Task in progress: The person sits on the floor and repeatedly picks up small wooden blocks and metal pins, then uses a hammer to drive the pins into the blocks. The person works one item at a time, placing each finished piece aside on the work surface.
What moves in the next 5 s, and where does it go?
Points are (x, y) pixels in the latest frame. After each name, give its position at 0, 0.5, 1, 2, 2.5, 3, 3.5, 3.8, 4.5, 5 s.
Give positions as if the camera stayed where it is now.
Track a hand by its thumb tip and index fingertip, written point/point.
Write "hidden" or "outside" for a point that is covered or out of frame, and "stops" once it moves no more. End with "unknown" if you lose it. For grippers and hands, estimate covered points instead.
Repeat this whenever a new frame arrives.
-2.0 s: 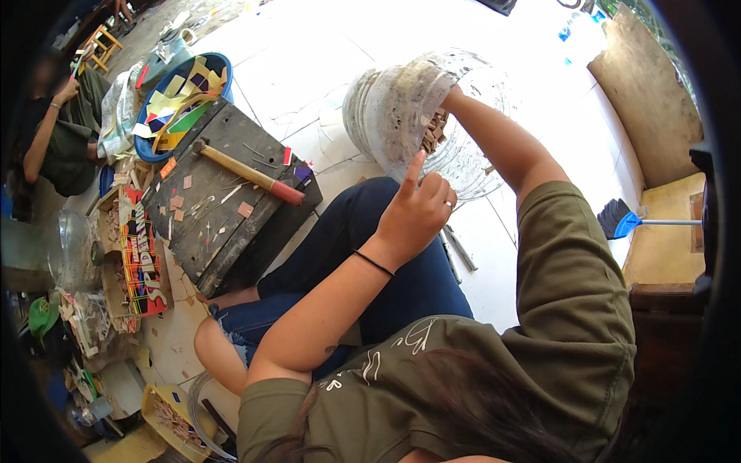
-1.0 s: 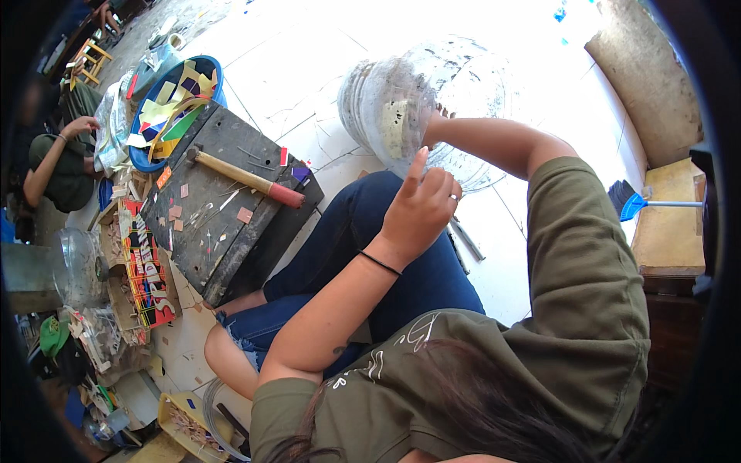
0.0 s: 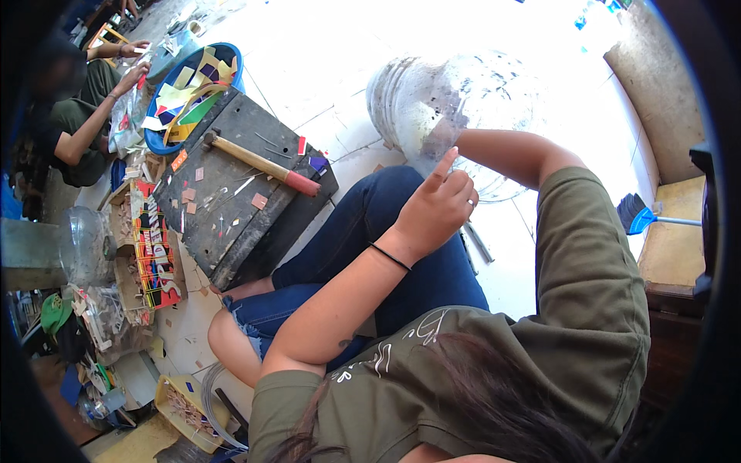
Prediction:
large clear plastic jug: (449, 116) (418, 91) (366, 113) (305, 176) stops
handful of small wooden blocks: hidden (460, 97) (279, 48) (201, 174) (207, 169) stops
small square wooden block: hidden hidden hidden hidden hidden (199, 165) (230, 226) (238, 230) stops
thin metal pin: hidden hidden hidden hidden hidden hidden (235, 194) (237, 219) (245, 224) (235, 229)
left hand: (458, 195)/(460, 195) (455, 160)/(460, 150) (431, 155)/(434, 113) (181, 236)/(168, 232) (184, 214)/(170, 210) (207, 168)/(200, 165) (232, 232)/(228, 227) (241, 236)/(233, 231) stops
right hand: (420, 146)/(416, 133) (453, 95)/(449, 97) (267, 31)/(270, 42) (221, 164)/(202, 143) (211, 130)/(209, 123) (195, 121)/(199, 110) (227, 182)/(230, 182) (234, 212)/(235, 203) (239, 213)/(241, 205) (233, 222)/(235, 214)

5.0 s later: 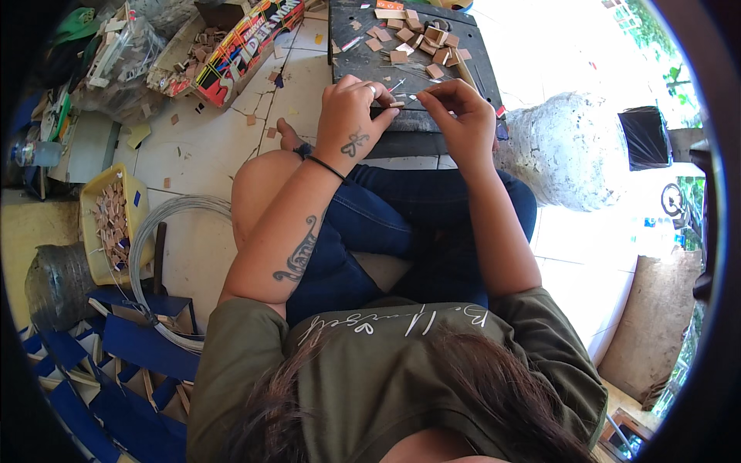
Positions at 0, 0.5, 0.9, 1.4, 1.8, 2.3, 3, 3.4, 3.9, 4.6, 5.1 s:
small square wooden block: (396, 104) (395, 106) (394, 106) (394, 102) (401, 109) (402, 111) (402, 110) (403, 109) (403, 110) (410, 100) (411, 98)
left hand: (397, 112)/(389, 102) (394, 113)/(389, 105) (394, 112)/(389, 105) (398, 107)/(395, 99) (397, 115)/(395, 102) (401, 118)/(397, 106) (400, 116)/(396, 105) (400, 117)/(396, 105) (400, 118)/(396, 105) (412, 108)/(405, 105) (409, 104)/(402, 105)
right hand: (420, 96)/(426, 93) (406, 96)/(414, 92) (406, 97)/(414, 92) (403, 103)/(407, 100) (421, 96)/(423, 92) (418, 102)/(420, 95) (416, 99)/(416, 90) (418, 102)/(417, 93) (418, 103)/(417, 95) (426, 98)/(431, 85) (490, 94)/(490, 86)

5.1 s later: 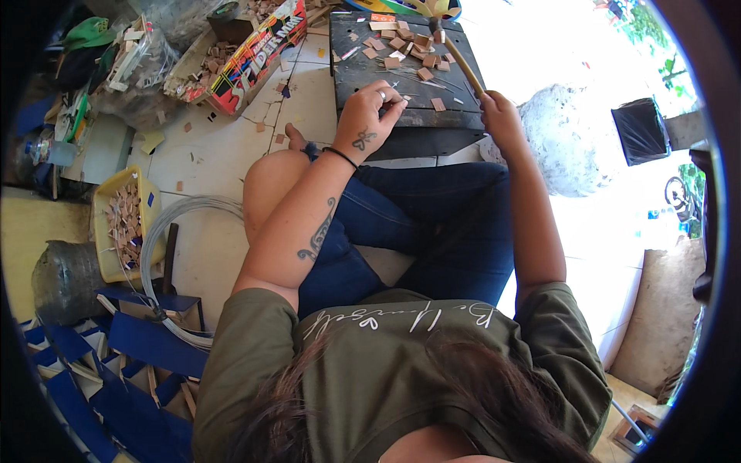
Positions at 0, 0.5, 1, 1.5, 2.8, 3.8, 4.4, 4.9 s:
hammer with red-tipped wooden handle: (465, 69) (479, 112) (465, 126) (471, 122) (454, 120) stops
small square wooden block: (404, 98) (405, 99) (403, 99) (403, 99) (418, 165) (430, 164) (427, 176) (432, 181)
left hand: (403, 103)/(397, 105) (402, 105)/(396, 107) (401, 106)/(395, 107) (400, 106)/(394, 107) (414, 170)/(419, 178) (419, 173)/(422, 165) (419, 178)/(428, 190) (423, 185)/(431, 199)
right hand: (479, 93)/(478, 86) (509, 174)/(508, 137) (501, 187)/(498, 148) (505, 183)/(501, 147) (427, 162)/(429, 162) (439, 151)/(440, 160) (434, 169)/(434, 177) (438, 170)/(438, 180)

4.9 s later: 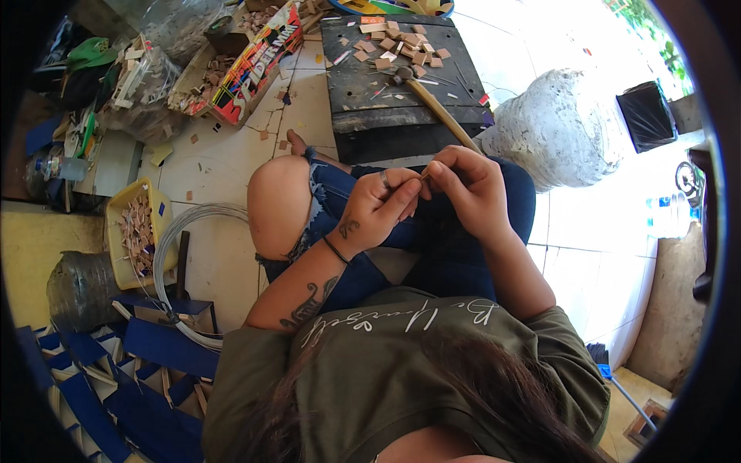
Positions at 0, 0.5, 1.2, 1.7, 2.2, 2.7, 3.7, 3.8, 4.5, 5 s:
hammer with red-tipped wooden handle: (442, 115) (442, 115) (442, 115) (442, 115) (442, 115) (442, 115) (442, 115) (442, 115) (443, 114) (459, 105)
small square wooden block: (424, 177) (423, 174) (429, 175) (428, 181) (427, 177) (430, 170) (427, 184) (424, 170) (396, 98) (399, 97)
left hand: (414, 182)/(425, 195) (415, 176)/(426, 191) (417, 177)/(428, 199) (418, 183)/(430, 204) (422, 182)/(430, 198) (425, 182)/(426, 176) (418, 191)/(421, 213) (419, 178)/(423, 189) (394, 101)/(388, 103) (394, 102)/(388, 103)
right hand: (429, 166)/(430, 176) (430, 169)/(431, 175) (435, 172)/(442, 176) (433, 174)/(436, 184) (434, 169)/(439, 176) (434, 155)/(443, 163) (429, 169)/(430, 182) (427, 155)/(431, 165) (460, 149)/(463, 125) (485, 170)/(480, 137)

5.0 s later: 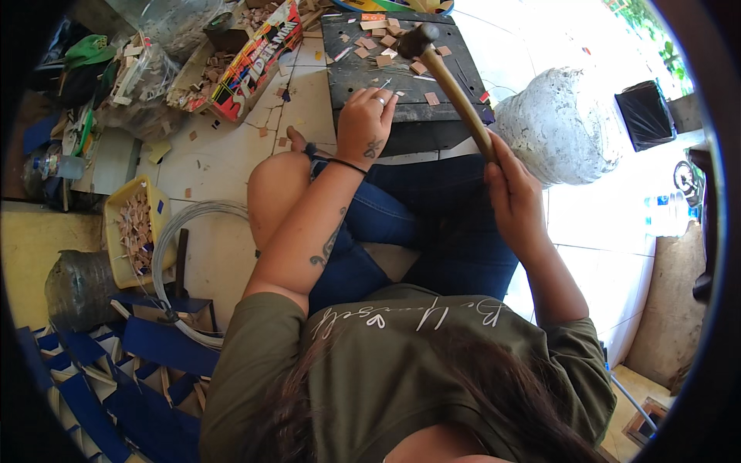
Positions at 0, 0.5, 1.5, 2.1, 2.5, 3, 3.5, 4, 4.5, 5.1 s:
hammer with red-tipped wooden handle: (461, 102) (466, 100) (450, 134) (457, 134) (450, 131) (440, 128) (455, 124) (463, 115) (457, 112) (455, 116)
small square wooden block: (399, 94) (399, 93) (381, 106) (380, 104) (382, 108) (382, 109) (382, 109) (404, 94) stops
left hand: (395, 99)/(389, 100) (394, 101)/(388, 101) (379, 119)/(381, 109) (375, 113)/(378, 106) (379, 116)/(381, 109) (378, 114)/(382, 108) (378, 113)/(380, 107) (401, 98)/(395, 101) stops
right hand: (487, 167)/(482, 133) (486, 166)/(482, 136) (475, 185)/(471, 148) (474, 179)/(470, 145) (471, 179)/(466, 145) (465, 179)/(458, 142) (473, 170)/(472, 137) (485, 174)/(484, 142) (488, 171)/(481, 130) (489, 167)/(481, 128)

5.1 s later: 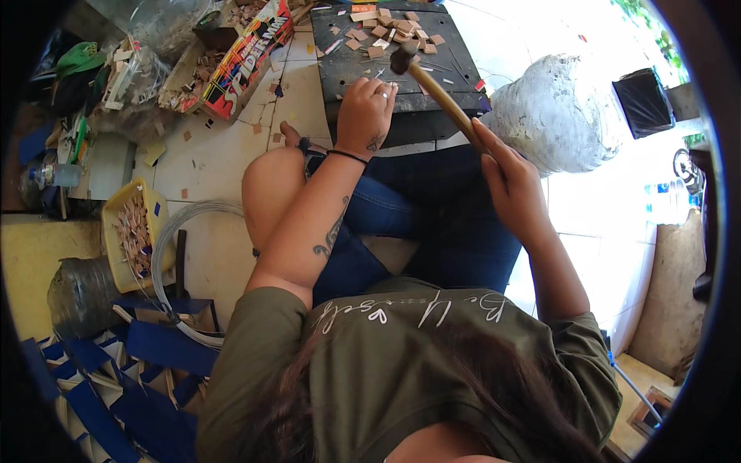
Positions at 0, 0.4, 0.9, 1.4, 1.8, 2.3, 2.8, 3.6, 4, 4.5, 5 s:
hammer with red-tipped wooden handle: (448, 105) (445, 114) (435, 90) (420, 88) stops
small square wooden block: hidden hidden hidden (417, 58) (391, 118) (374, 98) (377, 99) stops
thin metal pin: hidden hidden hidden hidden hidden (444, 71) (408, 81) (382, 91) stops
left hand: (396, 90)/(389, 93) (395, 91)/(388, 95) (211, 130)/(209, 130) (132, 188)/(117, 182) (385, 117)/(386, 107) (382, 102)/(378, 94) stops
right hand: (486, 157)/(477, 117) (481, 159)/(472, 118) (463, 120)/(462, 98) (413, 61)/(428, 60) (399, 124)/(405, 108) (455, 73)/(463, 68) (411, 80)/(405, 70) (384, 90)/(389, 83) stops

